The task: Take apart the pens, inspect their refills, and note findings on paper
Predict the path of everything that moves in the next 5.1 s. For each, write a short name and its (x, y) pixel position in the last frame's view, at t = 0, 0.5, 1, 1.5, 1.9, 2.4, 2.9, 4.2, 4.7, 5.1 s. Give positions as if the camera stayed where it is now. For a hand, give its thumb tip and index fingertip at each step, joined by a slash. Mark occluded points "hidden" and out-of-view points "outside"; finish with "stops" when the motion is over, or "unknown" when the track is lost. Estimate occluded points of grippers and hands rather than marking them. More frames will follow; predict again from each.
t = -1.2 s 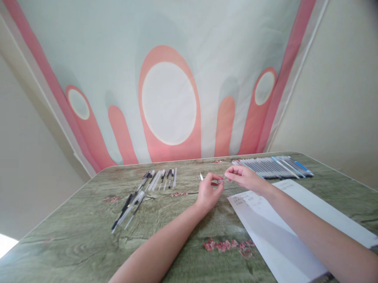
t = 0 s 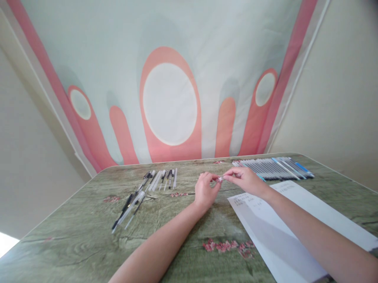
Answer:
small translucent pen end piece: (220, 178) (214, 173) (221, 176) (220, 179) (220, 180) (221, 180) (220, 177) (220, 175) (221, 178) (205, 163)
left hand: (220, 182)/(220, 181) (216, 173)/(215, 172) (215, 173)/(219, 177) (217, 175)/(222, 180) (217, 177)/(221, 181) (218, 178)/(222, 181) (215, 175)/(217, 179) (219, 176)/(218, 177) (217, 174)/(223, 178) (203, 167)/(204, 167)
right hand: (227, 177)/(226, 179) (229, 173)/(227, 172) (225, 178)/(223, 178) (226, 181)/(221, 182) (231, 171)/(228, 170) (228, 171)/(224, 169) (226, 175)/(221, 172) (225, 176)/(222, 173) (226, 175)/(223, 175) (219, 175)/(217, 174)

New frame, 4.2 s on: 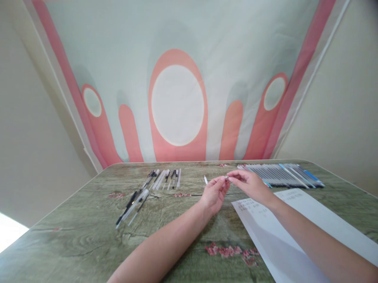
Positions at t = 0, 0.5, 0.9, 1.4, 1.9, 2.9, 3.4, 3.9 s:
white pen barrel: (206, 181) (206, 181) (206, 181) (205, 180) (229, 182) (241, 173) (244, 173) (244, 175)
small translucent pen end piece: (226, 178) (227, 181) (211, 165) (200, 167) (217, 175) (225, 182) (225, 182) (223, 180)
left hand: (224, 179)/(224, 179) (223, 177)/(228, 181) (208, 168)/(210, 169) (199, 169)/(200, 170) (215, 178)/(216, 178) (224, 185)/(223, 185) (224, 185)/(223, 185) (220, 182)/(219, 181)
right hand: (231, 179)/(227, 176) (232, 178)/(228, 178) (224, 177)/(222, 176) (207, 190)/(208, 185) (225, 184)/(226, 187) (233, 177)/(234, 177) (232, 178)/(233, 178) (232, 179)/(231, 178)

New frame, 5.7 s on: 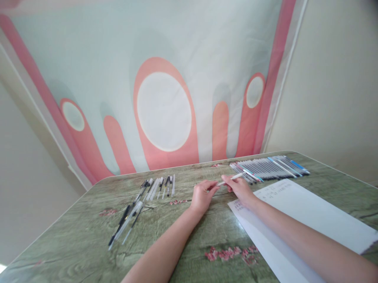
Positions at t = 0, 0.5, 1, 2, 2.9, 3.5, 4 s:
right hand: (226, 178)/(227, 186) (227, 176)/(224, 185) (227, 177)/(222, 179) unknown

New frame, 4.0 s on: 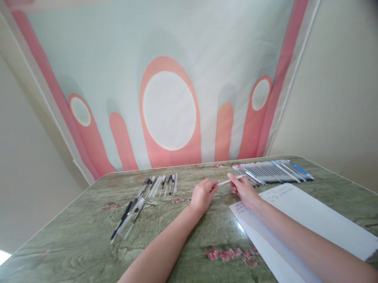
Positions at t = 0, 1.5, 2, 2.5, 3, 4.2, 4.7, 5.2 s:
white pen barrel: (234, 179) (234, 175) (231, 174) (233, 175) (234, 177) (206, 170) stops
left hand: (218, 189)/(219, 185) (222, 190)/(222, 187) (219, 188)/(218, 182) (219, 189)/(219, 184) (224, 191)/(225, 188) (217, 180)/(220, 181) stops
right hand: (230, 176)/(233, 182) (230, 175)/(232, 181) (229, 176)/(226, 177) (228, 176)/(229, 182) (227, 177)/(234, 185) (221, 185)/(218, 187) stops

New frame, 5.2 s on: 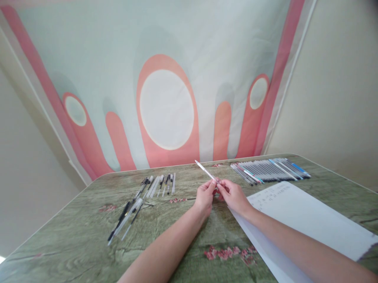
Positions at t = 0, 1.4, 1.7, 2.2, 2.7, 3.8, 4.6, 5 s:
left hand: (216, 181)/(221, 181) (208, 174)/(212, 176) (208, 175)/(213, 174) (209, 174)/(215, 174) (207, 173)/(212, 173) (215, 178)/(219, 177) (209, 175)/(213, 175) (208, 175)/(213, 173)
right hand: (219, 186)/(217, 188) (219, 187)/(217, 190) (220, 185)/(218, 189) (223, 180)/(219, 191) (223, 180)/(218, 189) (227, 176)/(219, 181) (222, 183)/(221, 186) (224, 179)/(222, 188)

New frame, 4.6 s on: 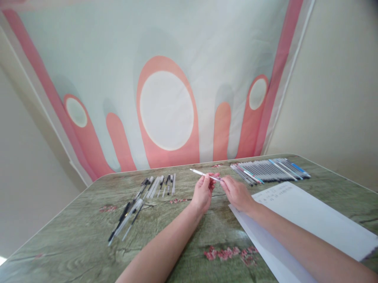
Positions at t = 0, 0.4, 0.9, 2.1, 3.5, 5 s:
right hand: (222, 184)/(221, 186) (223, 179)/(222, 189) (222, 184)/(220, 178) (222, 178)/(222, 184) (223, 178)/(221, 183) (223, 175)/(215, 177)

